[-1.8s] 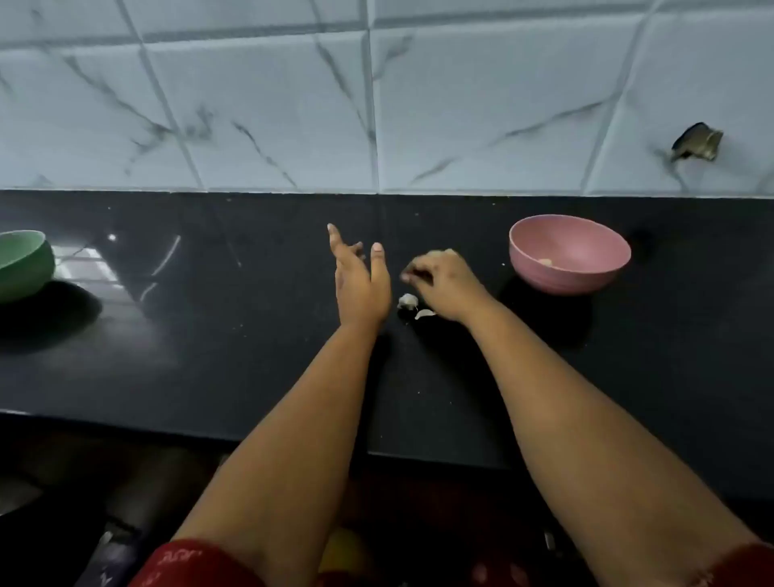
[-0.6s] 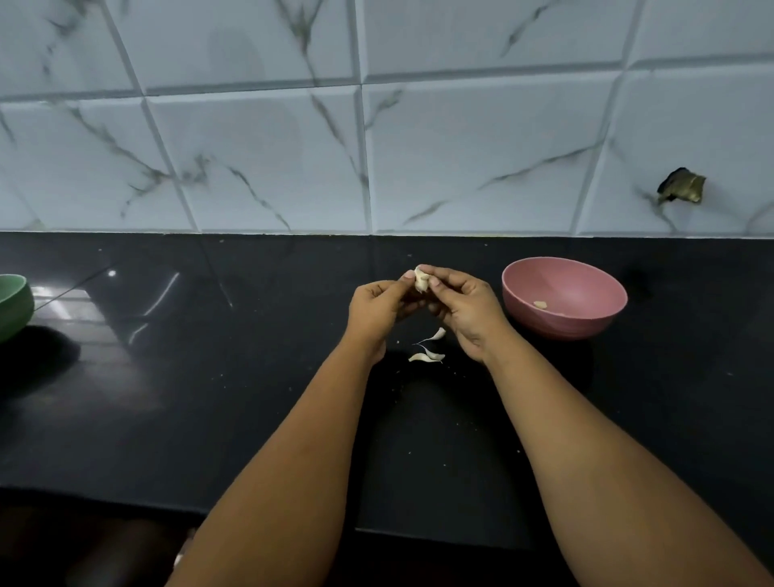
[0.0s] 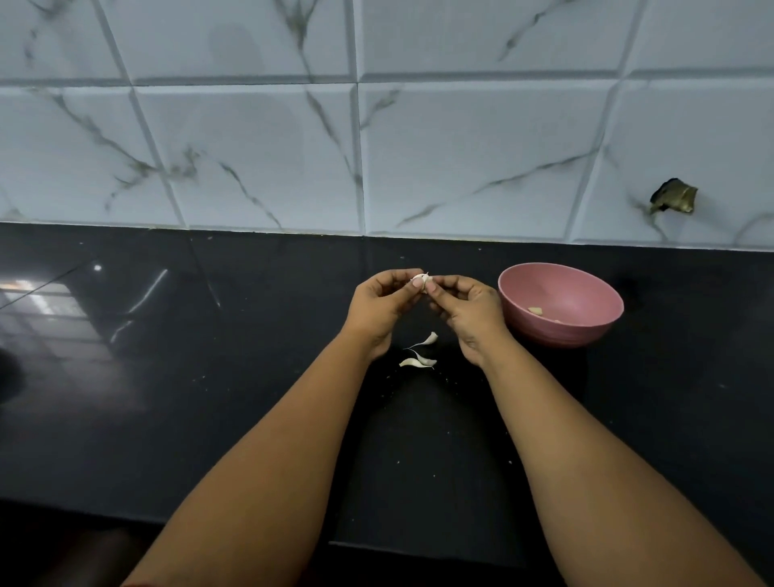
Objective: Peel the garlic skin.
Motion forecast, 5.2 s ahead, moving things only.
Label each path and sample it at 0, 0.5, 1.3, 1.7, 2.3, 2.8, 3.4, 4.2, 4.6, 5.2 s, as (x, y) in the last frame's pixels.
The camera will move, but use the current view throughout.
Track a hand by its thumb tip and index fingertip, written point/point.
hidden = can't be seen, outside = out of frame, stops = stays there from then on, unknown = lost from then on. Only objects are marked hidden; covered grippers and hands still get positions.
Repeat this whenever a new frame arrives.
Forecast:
short plump garlic clove: hidden (404, 279) hidden hidden hidden (393, 343) stops
small curved garlic clove: hidden hidden hidden hidden hidden hidden (396, 290) (416, 328) stops
left hand: (420, 284)/(423, 276) (403, 279)/(411, 274) (407, 286)/(393, 278) (417, 287)/(418, 289) (405, 289)/(403, 292) (412, 293)/(419, 296) (384, 283)/(391, 285) (419, 291)/(424, 285) stops
right hand: (426, 286)/(427, 282) (427, 282)/(429, 278) (429, 289)/(423, 279) (426, 289)/(419, 279) (425, 290)/(421, 281) (414, 302)/(417, 295) (424, 289)/(421, 276) (419, 299)/(423, 290) (416, 288)/(423, 284) (427, 290)/(423, 284)

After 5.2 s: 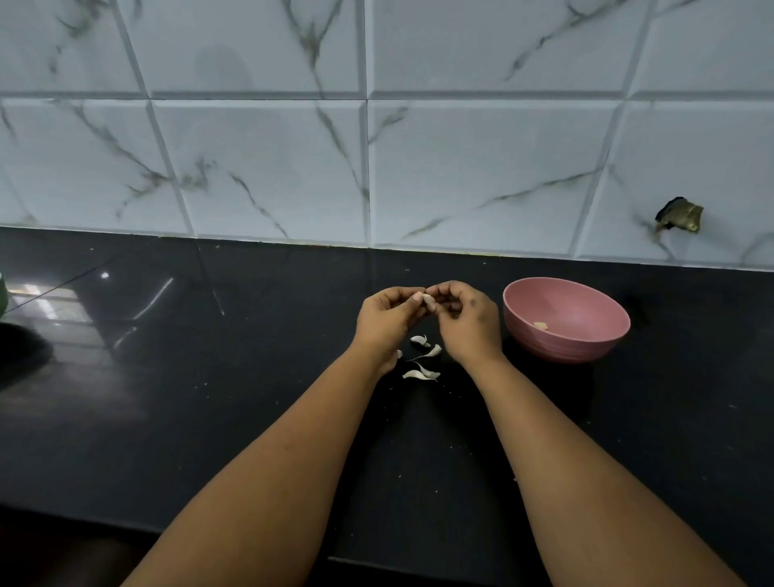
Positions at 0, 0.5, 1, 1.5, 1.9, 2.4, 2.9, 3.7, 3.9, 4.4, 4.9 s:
right hand: (431, 302)/(428, 296) (432, 303)/(426, 294) (424, 297)/(428, 291) (418, 310)/(421, 302) (426, 304)/(427, 299) (425, 296)/(423, 287) (436, 293)/(431, 284) (426, 296)/(424, 292) (432, 294)/(428, 287) (424, 298)/(418, 283) (424, 301)/(425, 291)

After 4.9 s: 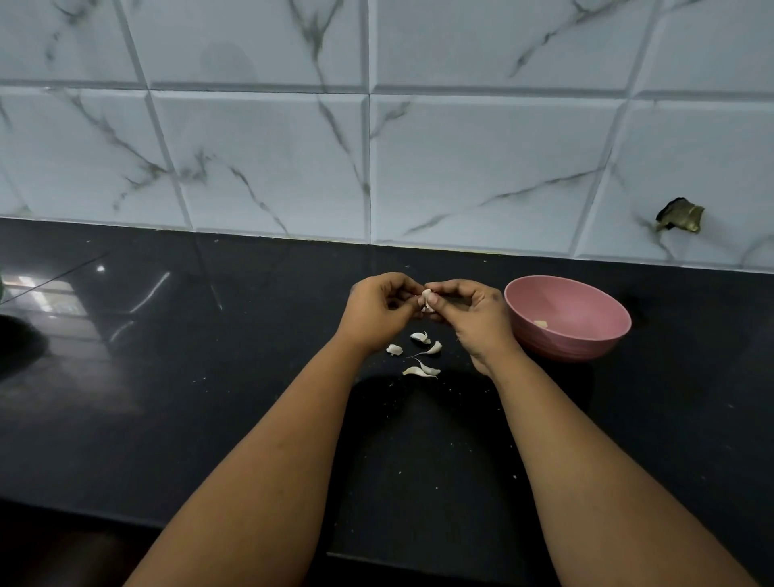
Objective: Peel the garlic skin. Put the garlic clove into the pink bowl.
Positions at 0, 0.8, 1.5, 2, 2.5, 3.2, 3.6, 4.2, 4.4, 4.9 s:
small white garlic clove: (427, 298) (428, 290) (417, 293) (423, 292) (426, 292) (428, 287) (418, 290) (407, 318) (407, 340) (407, 344)
left hand: (421, 300)/(420, 297) (426, 291)/(425, 292) (418, 297)/(421, 291) (417, 294)/(418, 288) (434, 298)/(423, 295) (428, 290)/(429, 292) (415, 289)/(421, 298) (405, 318)/(393, 331) (399, 333)/(397, 335) (404, 317)/(393, 326)
right hand: (425, 297)/(427, 287) (428, 288)/(433, 288) (443, 307)/(440, 298) (424, 296)/(423, 291) (428, 296)/(425, 289) (433, 295)/(429, 285) (444, 294)/(437, 291) (461, 323)/(452, 312) (459, 317)/(449, 312) (434, 354)/(429, 348)

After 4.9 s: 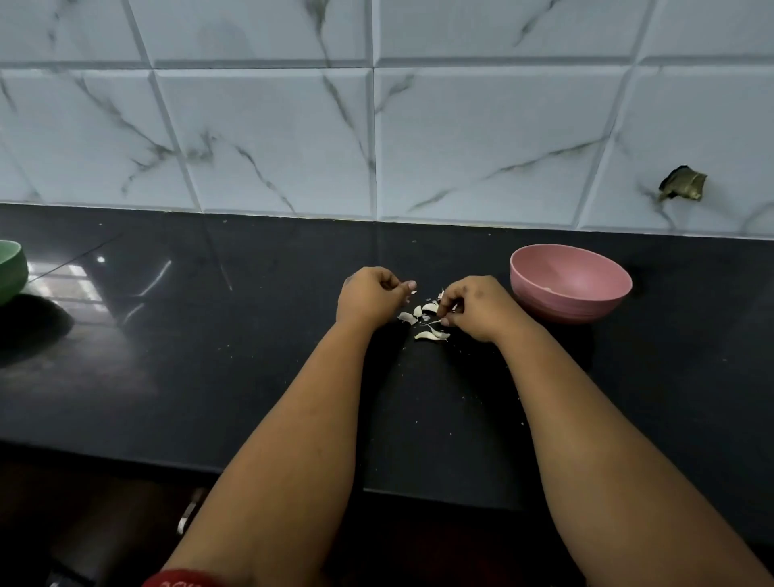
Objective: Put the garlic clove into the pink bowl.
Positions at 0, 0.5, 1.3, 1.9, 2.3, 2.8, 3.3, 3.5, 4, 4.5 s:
garlic clove with long thin stem: (444, 317) (456, 287) (453, 300) (455, 283) (456, 271) (457, 255) (458, 268) (440, 276) (434, 270) (431, 270)
left hand: (414, 285)/(404, 295) (419, 281)/(412, 280) (430, 277)/(422, 280) (429, 279)/(422, 280) (429, 282)/(424, 282) (426, 280)/(420, 280) (423, 281)/(425, 277) (436, 274)/(431, 275) (428, 269)/(430, 265) (427, 267)/(425, 270)
right hand: (444, 320)/(439, 315) (462, 277)/(450, 283) (452, 298)/(451, 293) (455, 306)/(446, 305) (460, 299)/(453, 298) (465, 252)/(462, 251) (465, 266)/(459, 266) (442, 276)/(442, 268) (432, 273)/(435, 267) (428, 273)/(435, 270)

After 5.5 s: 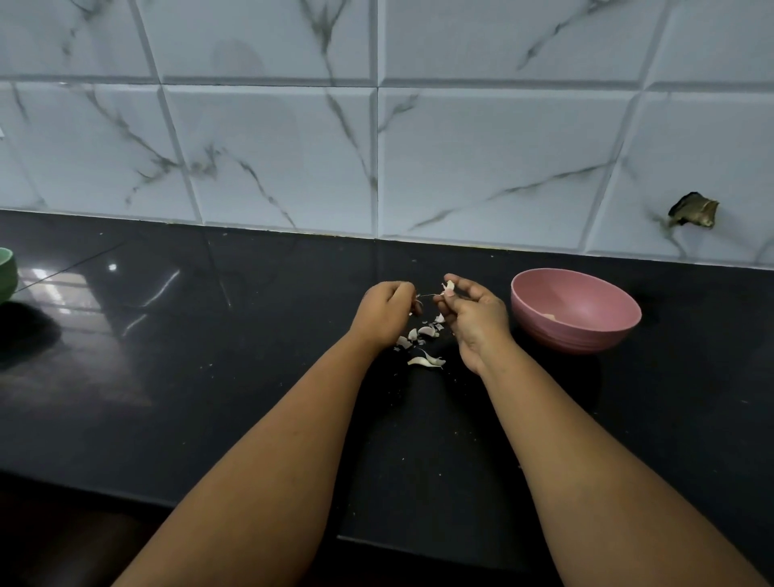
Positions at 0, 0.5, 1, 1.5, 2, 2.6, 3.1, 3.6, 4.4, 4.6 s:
garlic clove with long thin stem: (449, 288) (434, 294) (432, 294) (431, 296) (422, 291) (419, 279) (421, 282) (415, 279) (425, 287) (424, 288)
left hand: (409, 289)/(420, 313) (425, 296)/(429, 289) (424, 298)/(425, 295) (426, 298)/(425, 296) (421, 287)/(416, 287) (412, 280)/(415, 275) (414, 279)/(419, 274) (413, 284)/(421, 271) (419, 290)/(424, 285) (427, 295)/(423, 291)
right hand: (444, 294)/(442, 277) (433, 295)/(435, 287) (435, 298)/(438, 293) (432, 296)/(435, 294) (429, 289)/(432, 289) (435, 283)/(439, 280) (437, 285)/(440, 273) (438, 292)/(430, 286) (450, 277)/(455, 284) (430, 284)/(426, 287)

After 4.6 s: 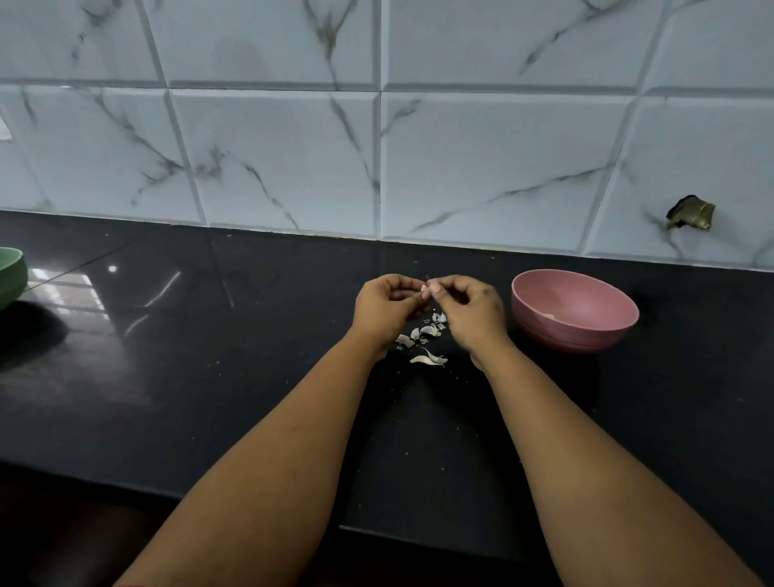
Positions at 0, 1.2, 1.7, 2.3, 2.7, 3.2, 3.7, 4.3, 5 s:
garlic clove with long thin stem: (426, 288) (425, 296) (426, 296) (434, 294) (428, 293) (427, 289) (429, 297) (428, 299) (446, 293)
left hand: (429, 295)/(425, 291) (425, 299)/(425, 298) (422, 296)/(425, 301) (427, 302)/(423, 304) (428, 292)/(424, 296) (425, 292)/(427, 290) (422, 297)/(430, 296) (416, 290)/(422, 303) (444, 316)/(413, 319)
right hand: (432, 284)/(428, 287) (425, 303)/(425, 295) (422, 302)/(421, 291) (429, 301)/(435, 284) (425, 295)/(425, 287) (430, 293)/(429, 285) (431, 296)/(428, 290) (430, 296)/(428, 288) (447, 296)/(448, 285)

